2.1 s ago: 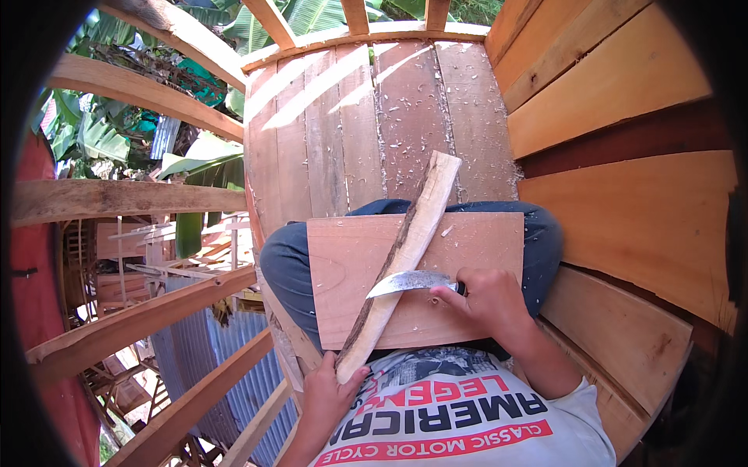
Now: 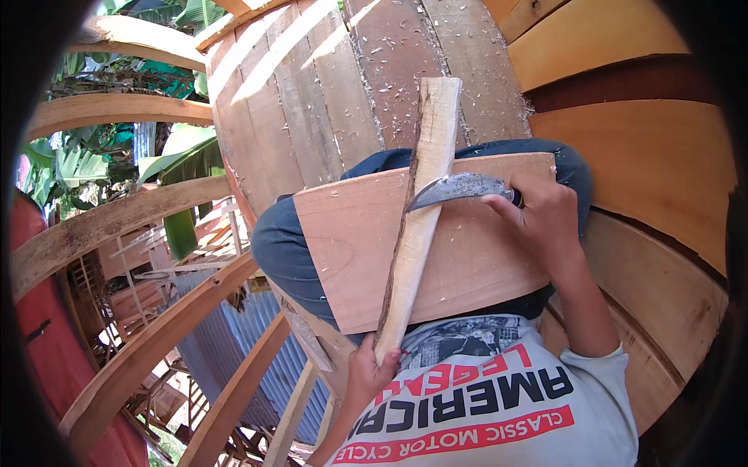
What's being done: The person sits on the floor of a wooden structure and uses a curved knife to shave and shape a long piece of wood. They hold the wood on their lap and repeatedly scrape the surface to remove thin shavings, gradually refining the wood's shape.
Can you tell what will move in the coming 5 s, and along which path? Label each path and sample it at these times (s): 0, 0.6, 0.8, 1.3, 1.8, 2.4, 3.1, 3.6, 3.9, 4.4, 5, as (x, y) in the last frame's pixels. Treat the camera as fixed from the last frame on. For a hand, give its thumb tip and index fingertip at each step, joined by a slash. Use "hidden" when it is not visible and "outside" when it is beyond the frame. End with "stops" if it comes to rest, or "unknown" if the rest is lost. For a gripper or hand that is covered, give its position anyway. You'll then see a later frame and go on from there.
curved knife: (473, 187) (457, 181) (442, 237) (433, 289) (493, 166) (518, 163) (461, 262) (445, 267) (439, 275) (443, 263) (442, 277)
right hand: (470, 225)/(507, 223) (471, 208)/(501, 211) (466, 230)/(499, 228) (443, 303)/(475, 291) (497, 203)/(526, 207) (514, 202)/(538, 213) (468, 279)/(504, 270) (455, 292)/(492, 283) (448, 297)/(488, 288) (457, 288)/(492, 279) (462, 282)/(497, 275)

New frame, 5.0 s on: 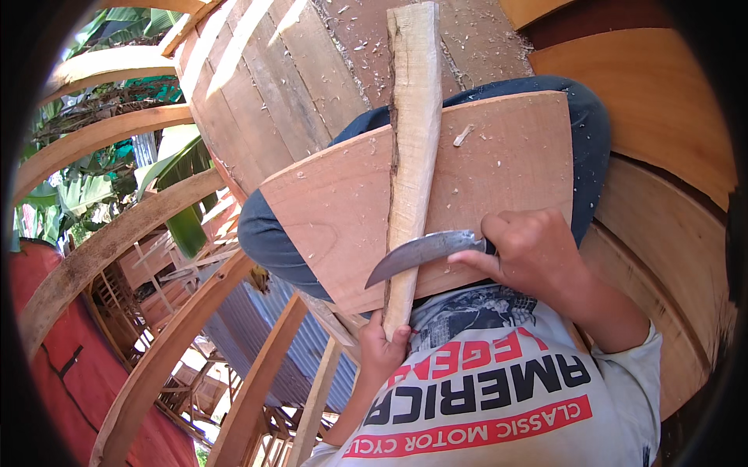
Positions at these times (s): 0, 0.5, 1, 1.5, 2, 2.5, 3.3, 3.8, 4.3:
long piece of wood with bark edge: (413, 173) (389, 165) (394, 162) (399, 161) (430, 170) (423, 173) (385, 119) (412, 26) (481, 66)
curved knife: (442, 244) (442, 197) (439, 181) (442, 173) (451, 234) (459, 230) (497, 79) (511, 109) (527, 129)
left hand: (408, 324)/(398, 314) (393, 326)/(399, 328) (385, 325)/(401, 334) (387, 324)/(404, 332) (410, 318)/(408, 310) (409, 318)/(399, 307) (350, 301)/(316, 306) (329, 276)/(282, 281) (361, 263)/(307, 274)
right hand: (465, 249)/(507, 235) (465, 227)/(511, 215) (453, 228)/(501, 213) (457, 205)/(505, 193) (470, 234)/(516, 217) (477, 249)/(509, 234) (527, 139)/(541, 133) (556, 123)/(566, 126) (539, 162)/(553, 159)

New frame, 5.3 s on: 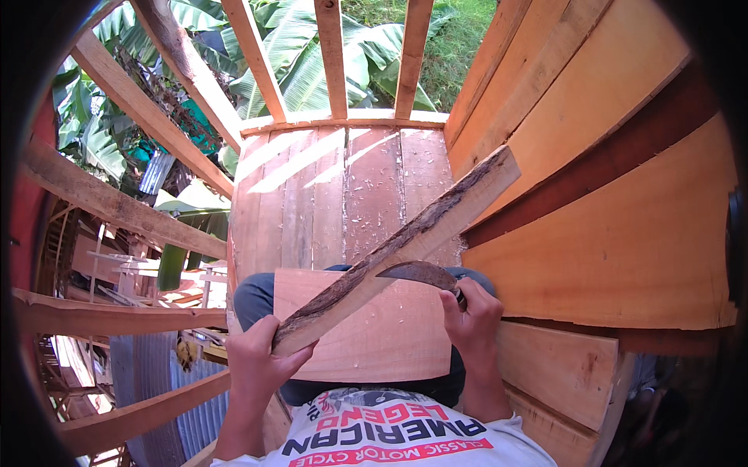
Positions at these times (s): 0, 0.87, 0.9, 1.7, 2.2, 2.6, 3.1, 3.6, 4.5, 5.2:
long piece of wood with bark edge: (402, 250) (388, 223) (386, 224) (440, 267) (420, 256) (416, 272) (407, 263) (411, 269) (399, 274) (387, 268)
curved knife: (431, 274) (424, 311) (429, 312) (522, 207) (451, 259) (500, 216) (462, 231) (440, 267) (454, 241) (456, 222)
left hand: (310, 344)/(281, 338) (370, 344)/(358, 334) (373, 344)/(364, 333) (381, 382)/(378, 358) (374, 371)/(369, 345) (361, 392)/(357, 371) (356, 390)/(352, 369) (353, 395)/(347, 365) (332, 383)/(317, 362) (308, 379)/(297, 362)
right hand: (441, 286)/(456, 294) (411, 328)/(421, 328) (413, 327)/(424, 329) (505, 221)/(513, 245) (461, 246)/(470, 267) (483, 227)/(491, 247) (474, 227)/(485, 248) (455, 252)/(466, 271) (460, 255)/(469, 271) (435, 257)/(454, 268)

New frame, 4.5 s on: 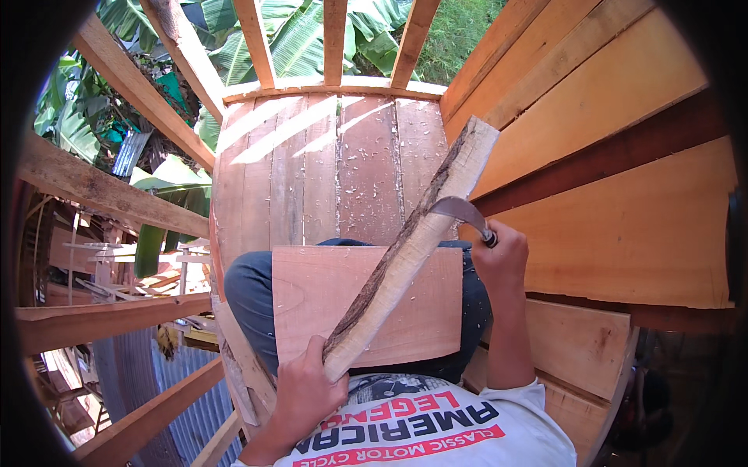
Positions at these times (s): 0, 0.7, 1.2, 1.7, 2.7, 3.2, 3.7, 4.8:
long piece of wood with bark edge: (413, 248) (399, 241) (377, 232) (370, 229) (362, 243) (361, 240) (362, 239) (352, 195)
curved knife: (470, 215) (476, 195) (450, 204) (447, 202) (421, 225) (428, 209) (429, 202) (387, 243)
left hand: (344, 369)/(327, 347) (318, 367)/(305, 349) (296, 358)/(283, 349) (297, 359)/(284, 350) (297, 365)/(284, 357) (298, 368)/(287, 352) (294, 361)/(281, 352) (294, 350)/(282, 337)
right hand: (477, 229)/(485, 246) (455, 230)/(472, 242) (446, 234)/(459, 240) (434, 242)/(443, 245) (430, 240)/(438, 244) (416, 245)/(430, 248) (416, 245)/(430, 247) (400, 253)/(421, 244)

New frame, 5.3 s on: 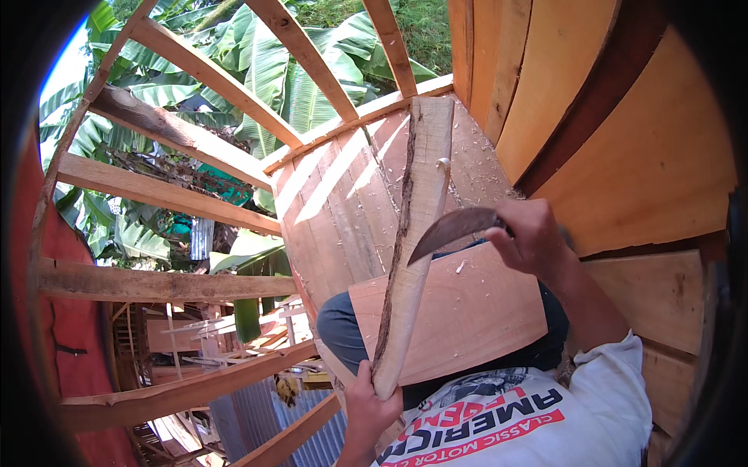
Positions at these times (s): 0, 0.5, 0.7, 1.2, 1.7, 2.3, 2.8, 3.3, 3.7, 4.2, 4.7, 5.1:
long piece of wood with bark edge: (415, 243) (429, 234) (432, 237) (424, 246) (421, 251) (436, 254) (422, 242) (475, 216) (475, 234) (479, 240) (473, 253) (454, 253)
curved knife: (465, 222) (457, 265) (447, 256) (460, 239) (454, 225) (506, 136) (515, 214) (525, 252) (503, 277) (483, 301) (493, 272) (480, 301)
left hand: (393, 382)/(380, 377) (393, 378)/(381, 373) (396, 377)/(384, 372) (399, 377)/(386, 365) (401, 378)/(388, 366) (403, 379)/(390, 368) (436, 382)/(428, 366) (486, 358)/(480, 342) (494, 360)/(485, 345) (506, 354)/(487, 337) (506, 361)/(489, 341) (497, 351)/(478, 335)
right hand: (491, 202)/(506, 209) (481, 232)/(503, 229) (470, 248)/(489, 242) (477, 220)/(495, 219) (476, 200)/(489, 206) (493, 164)/(501, 180) (517, 226)/(517, 250) (526, 267)/(526, 290) (506, 287)/(510, 300) (488, 313)/(496, 307) (488, 288)/(508, 280) (479, 313)/(494, 309)

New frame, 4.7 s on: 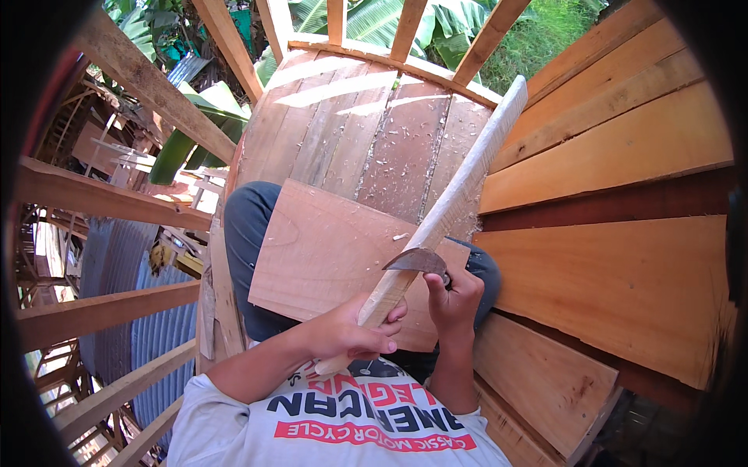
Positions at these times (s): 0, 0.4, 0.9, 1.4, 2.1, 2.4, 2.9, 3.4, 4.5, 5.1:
long piece of wood with bark edge: (432, 228) (415, 215) (414, 224) (397, 192) (315, 171) (286, 195) (368, 240) (382, 230) (375, 227) (348, 236)
curved knife: (428, 262) (398, 278) (444, 224) (447, 268) (472, 292) (490, 280) (551, 290) (530, 269) (398, 259) (498, 227)
left hand: (398, 348)/(389, 318) (394, 332)/(382, 306) (390, 348)/(383, 322) (383, 301)/(381, 278) (398, 285)/(396, 250) (414, 290)/(413, 255) (346, 283)/(360, 236) (302, 287)/(295, 253) (312, 310)/(296, 278) (306, 318)/(293, 289)
right hand: (416, 270)/(434, 279) (391, 288)/(404, 295) (452, 237)/(456, 263) (448, 276)/(436, 305) (440, 324)/(433, 320) (436, 307)/(452, 315) (489, 299)/(505, 309) (507, 273)/(492, 290) (395, 271)/(427, 283) (482, 236)/(486, 259)

